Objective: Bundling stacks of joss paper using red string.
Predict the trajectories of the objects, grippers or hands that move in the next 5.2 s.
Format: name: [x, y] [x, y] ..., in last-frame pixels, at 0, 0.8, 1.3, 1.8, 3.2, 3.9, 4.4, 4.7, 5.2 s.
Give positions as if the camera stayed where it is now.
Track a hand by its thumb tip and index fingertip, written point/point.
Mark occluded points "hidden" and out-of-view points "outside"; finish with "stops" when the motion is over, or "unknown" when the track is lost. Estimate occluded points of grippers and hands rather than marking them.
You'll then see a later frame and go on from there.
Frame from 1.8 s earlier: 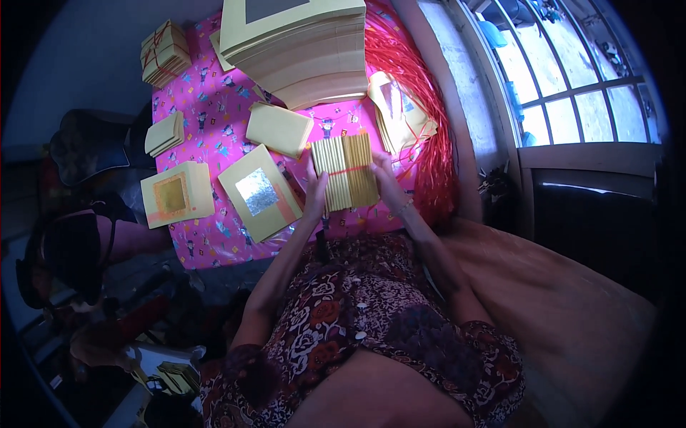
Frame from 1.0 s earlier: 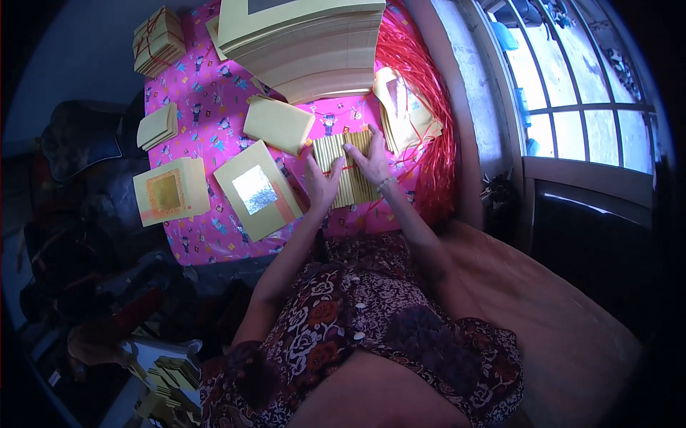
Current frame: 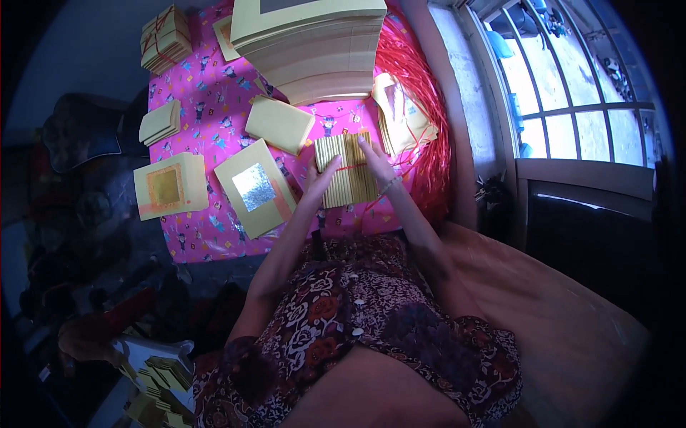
left hand: [340, 159]/[329, 153] [334, 178]/[302, 157] [350, 165]/[323, 135] [353, 168]/[327, 135] [337, 150]/[333, 144] [338, 154]/[337, 151] stops
right hand: [358, 141]/[359, 145] [376, 171]/[380, 157] [360, 180]/[366, 177] [359, 177]/[367, 178] [349, 150]/[365, 129] [348, 150]/[364, 131] [349, 149]/[364, 130] [348, 150]/[363, 130] [366, 164]/[375, 157]

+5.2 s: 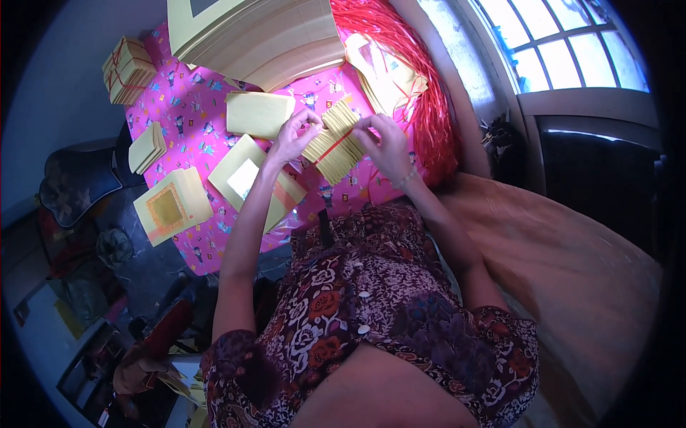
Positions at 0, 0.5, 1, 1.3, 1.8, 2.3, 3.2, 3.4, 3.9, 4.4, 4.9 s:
joss paper bundle tied with red string: [336, 143] [338, 142] [341, 141] [338, 142] [333, 143] [320, 149] [318, 149] [302, 159] [186, 153] [147, 105] [144, 98]
left hand: [320, 127]/[319, 127] [321, 126]/[321, 125] [323, 123]/[317, 114] [295, 130]/[283, 117] [311, 145]/[295, 136] [316, 175]/[282, 158] [302, 151]/[297, 149] [297, 168]/[288, 159] [196, 179]/[209, 155] [148, 129]/[160, 114] [153, 121]/[167, 105]
right hand: [354, 135]/[362, 125] [355, 154]/[361, 152] [357, 151]/[363, 148] [378, 122]/[380, 111] [354, 112]/[338, 112] [343, 142]/[344, 117] [332, 142]/[332, 133] [321, 162]/[326, 128] [199, 161]/[199, 123] [162, 98]/[170, 82] [151, 85]/[152, 75]

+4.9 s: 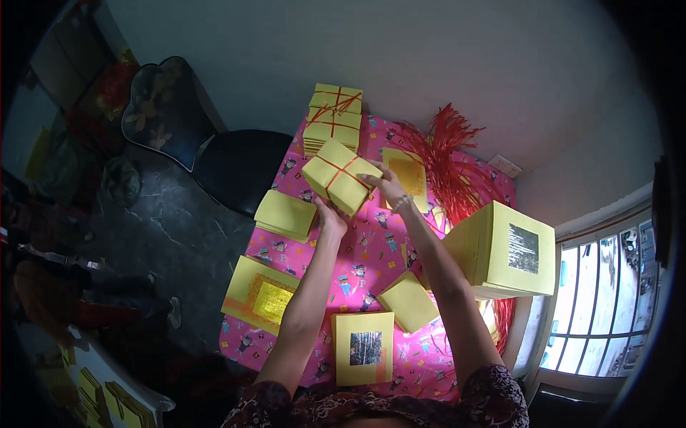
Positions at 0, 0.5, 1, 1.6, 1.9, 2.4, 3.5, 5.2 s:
joss paper bundle tied with red string: [341, 177] [341, 171] [329, 166] stops
left hand: [313, 194]/[333, 190] [324, 190]/[338, 189] [362, 272]/[363, 261] [351, 371]/[327, 356] [349, 373]/[316, 355] [351, 370]/[326, 353] [356, 375]/[356, 363] [329, 352]/[332, 343]
right hand: [361, 177]/[362, 163] [362, 171]/[372, 169] [401, 303]/[399, 299] [387, 376]/[394, 358] [373, 375]/[383, 352] [372, 369]/[382, 350] [376, 367]/[380, 361] [384, 372]/[384, 360]

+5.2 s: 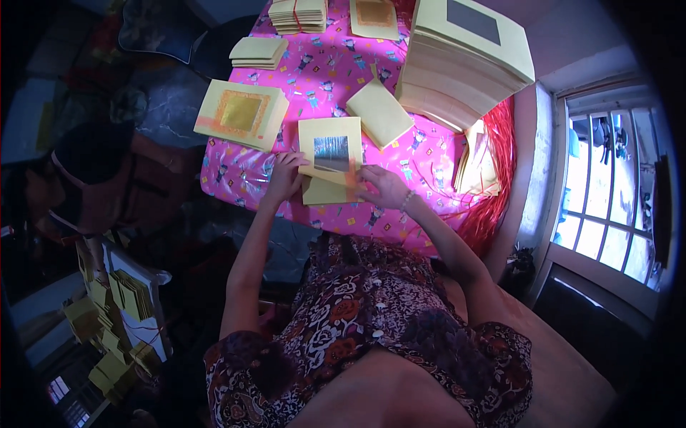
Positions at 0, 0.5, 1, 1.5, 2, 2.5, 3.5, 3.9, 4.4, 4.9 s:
sheaf of silver-foil joss paper: [330, 156] [330, 139] [332, 144] [330, 145] [330, 144] [328, 142] [332, 131] [333, 129] [340, 132] [340, 133]
left hand: [305, 173]/[306, 162] [307, 151]/[303, 147] [310, 156]/[301, 147] [307, 156]/[297, 146] [307, 154]/[299, 147] [307, 154]/[304, 148] [335, 148]/[325, 144] [334, 147]/[322, 143] [338, 148]/[324, 144] [322, 149]/[318, 143]
right hand: [360, 194]/[360, 178] [353, 154]/[361, 155] [354, 159]/[364, 162] [352, 158]/[365, 162] [350, 156]/[364, 164] [347, 155]/[362, 163] [348, 149]/[347, 145] [346, 146]/[348, 141] [357, 149]/[361, 146] [364, 152]/[366, 147]

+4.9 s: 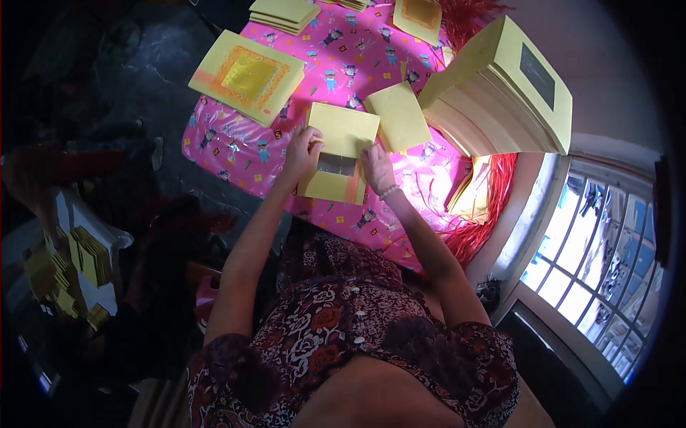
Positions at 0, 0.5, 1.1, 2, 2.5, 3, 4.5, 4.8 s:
sheaf of silver-foil joss paper: [343, 131] [346, 132] [342, 129] [399, 185] [404, 189] [411, 193] stops
sheaf of silver-foil joss paper: hidden hidden hidden hidden [333, 147] [333, 147] [333, 146] [337, 132]
left hand: [321, 145]/[318, 137] [312, 144]/[308, 142] [303, 131]/[292, 135] [332, 176]/[329, 164] [319, 189]/[323, 172] [324, 189]/[323, 175] [306, 148]/[306, 140] [312, 140]/[308, 135]
right hand: [363, 155]/[367, 151] [362, 153]/[365, 148] [347, 155]/[346, 149] [413, 197]/[419, 192] [382, 188]/[388, 175] [352, 190]/[357, 184] [360, 171]/[362, 163] [358, 148]/[367, 149]

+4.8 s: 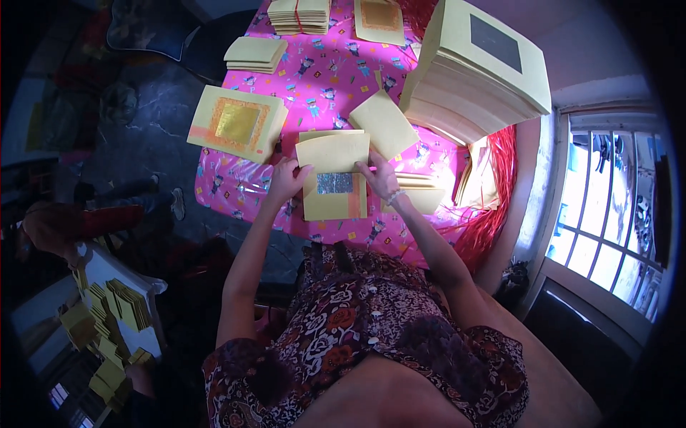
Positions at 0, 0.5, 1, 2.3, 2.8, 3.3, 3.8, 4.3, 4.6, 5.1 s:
sheaf of silver-foil joss paper: [333, 153] [334, 161] [334, 166] [332, 170] [331, 167] [331, 168] [333, 170] [333, 167] [335, 164] [334, 158]
left hand: [311, 167]/[306, 163] [312, 172]/[302, 157] [312, 179]/[301, 167] [318, 186]/[316, 174] [334, 183]/[316, 171] [336, 183]/[318, 170] [338, 186]/[320, 174] [335, 185]/[321, 173] [315, 187]/[310, 184] [315, 178]/[311, 177]
right hand: [358, 164]/[366, 163] [361, 171]/[369, 170] [361, 178]/[370, 177] [356, 179]/[367, 181] [352, 175]/[363, 170] [344, 189]/[350, 186] [350, 190]/[356, 187] [344, 188]/[357, 183] [345, 184]/[357, 179] [340, 178]/[357, 167]

